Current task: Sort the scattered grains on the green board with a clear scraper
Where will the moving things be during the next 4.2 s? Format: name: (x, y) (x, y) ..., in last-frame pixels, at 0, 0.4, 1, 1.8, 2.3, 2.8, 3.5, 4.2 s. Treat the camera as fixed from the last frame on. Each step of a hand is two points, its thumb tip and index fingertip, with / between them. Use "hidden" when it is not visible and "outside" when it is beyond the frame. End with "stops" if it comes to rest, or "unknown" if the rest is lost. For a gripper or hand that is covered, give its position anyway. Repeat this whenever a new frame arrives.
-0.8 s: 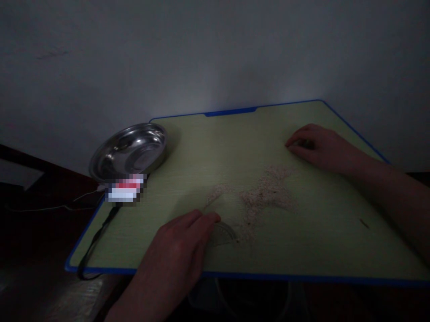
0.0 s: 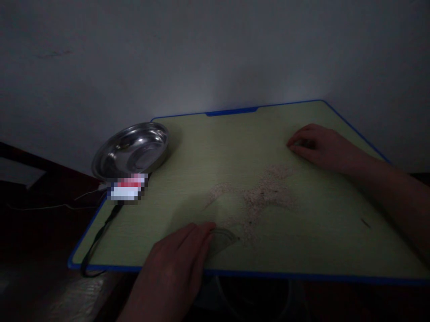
clear semicircular plastic scraper: (221, 241) (216, 236) (222, 233) (230, 257) (256, 259) (226, 224) (237, 229) (234, 243)
left hand: (207, 239)/(217, 229) (204, 232)/(215, 225) (209, 228)/(221, 222) (211, 252)/(231, 246) (242, 257)/(255, 247) (217, 222)/(223, 214) (223, 223)/(234, 218) (221, 239)/(231, 230)

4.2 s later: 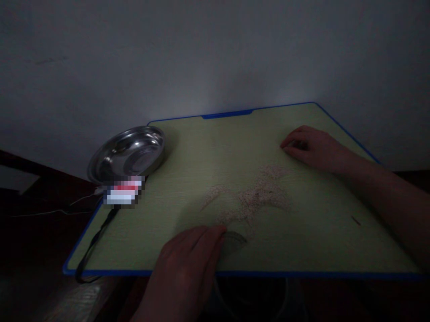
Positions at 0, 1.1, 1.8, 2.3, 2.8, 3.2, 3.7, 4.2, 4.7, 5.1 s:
clear semicircular plastic scraper: (229, 244) (225, 247) (234, 249) (231, 252) (253, 230) (236, 192) (249, 200) (243, 206) (242, 186) (245, 196)
pile of pale grains: (255, 199) (255, 199) (255, 199) (255, 199) (259, 194) (264, 189) stops
left hand: (216, 241)/(226, 231) (212, 240)/(224, 233) (226, 236)/(235, 233) (220, 246)/(233, 241) (245, 225)/(249, 220) (231, 186)/(232, 184) (243, 198)/(245, 194) (237, 202)/(238, 199) (236, 184)/(235, 183) (240, 191)/(241, 189)

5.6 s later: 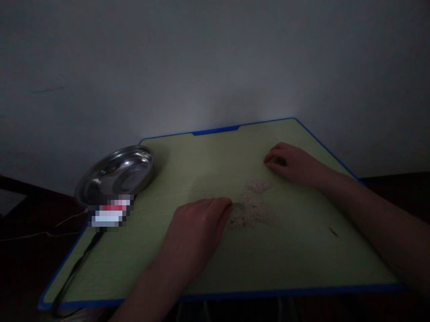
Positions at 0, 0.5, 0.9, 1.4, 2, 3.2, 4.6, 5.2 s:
clear semicircular plastic scraper: (233, 212) (252, 201) (233, 221) (228, 233) (223, 228) (228, 257) (215, 242) (212, 238)
pile of pale grains: (250, 207) (255, 208) (251, 213) (244, 214) (243, 215) (230, 217) stops
left hand: (227, 210)/(228, 208) (244, 203)/(245, 206) (227, 225)/(232, 226) (222, 232)/(229, 230) (214, 225)/(219, 222) (218, 262)/(227, 256) (206, 245)/(212, 239) (204, 234)/(209, 231)

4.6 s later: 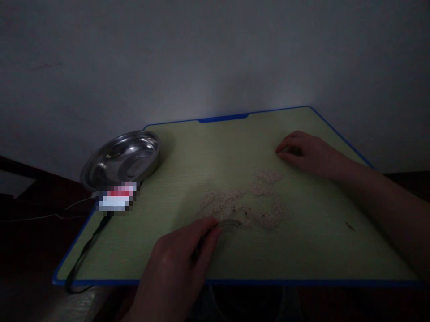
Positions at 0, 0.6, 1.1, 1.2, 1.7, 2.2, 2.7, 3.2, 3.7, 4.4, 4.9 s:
clear semicircular plastic scraper: (225, 229) (221, 226) (225, 243) (229, 253) (224, 239) (231, 246) (244, 267) (246, 219) (253, 213) (258, 247) (249, 234)
pile of pale grains: (243, 205) (243, 205) (241, 205) (241, 205) (241, 205) (241, 205) (241, 205) (253, 203) (260, 199) (247, 203) (247, 203)
left hand: (216, 232)/(222, 226) (214, 221)/(218, 219) (215, 241)/(224, 238) (219, 247)/(227, 244) (214, 235)/(220, 231) (223, 237)/(229, 237) (235, 254)/(243, 259) (239, 219)/(242, 216) (247, 207)/(250, 208) (248, 243)/(255, 243) (242, 231)/(244, 228)

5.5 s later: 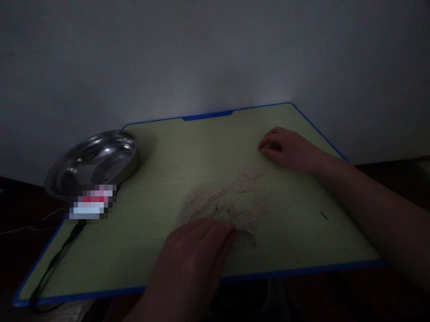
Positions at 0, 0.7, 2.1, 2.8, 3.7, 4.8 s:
clear semicircular plastic scraper: (239, 240) (228, 234) (238, 231) (239, 232) (238, 242) (243, 261)
left hand: (230, 234)/(236, 235) (221, 237)/(227, 232) (229, 230)/(233, 229) (232, 231)/(236, 231) (229, 240)/(233, 239) (233, 252)/(238, 255)

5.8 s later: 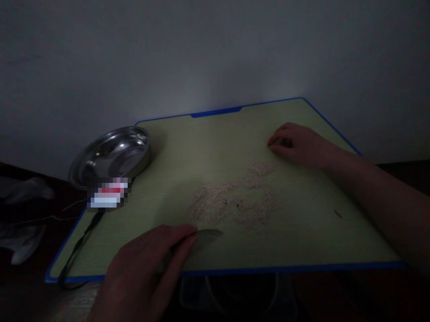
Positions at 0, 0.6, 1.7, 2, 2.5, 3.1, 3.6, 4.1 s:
clear semicircular plastic scraper: (203, 239) (204, 215) (218, 231) (209, 222) (213, 212) (209, 239) (207, 229) (199, 220)
left hand: (190, 248)/(195, 236) (195, 211)/(198, 207) (210, 233)/(218, 231) (199, 218)/(204, 215) (208, 209)/(212, 206) (196, 236)/(207, 231) (198, 225)/(204, 221) (192, 214)/(197, 211)

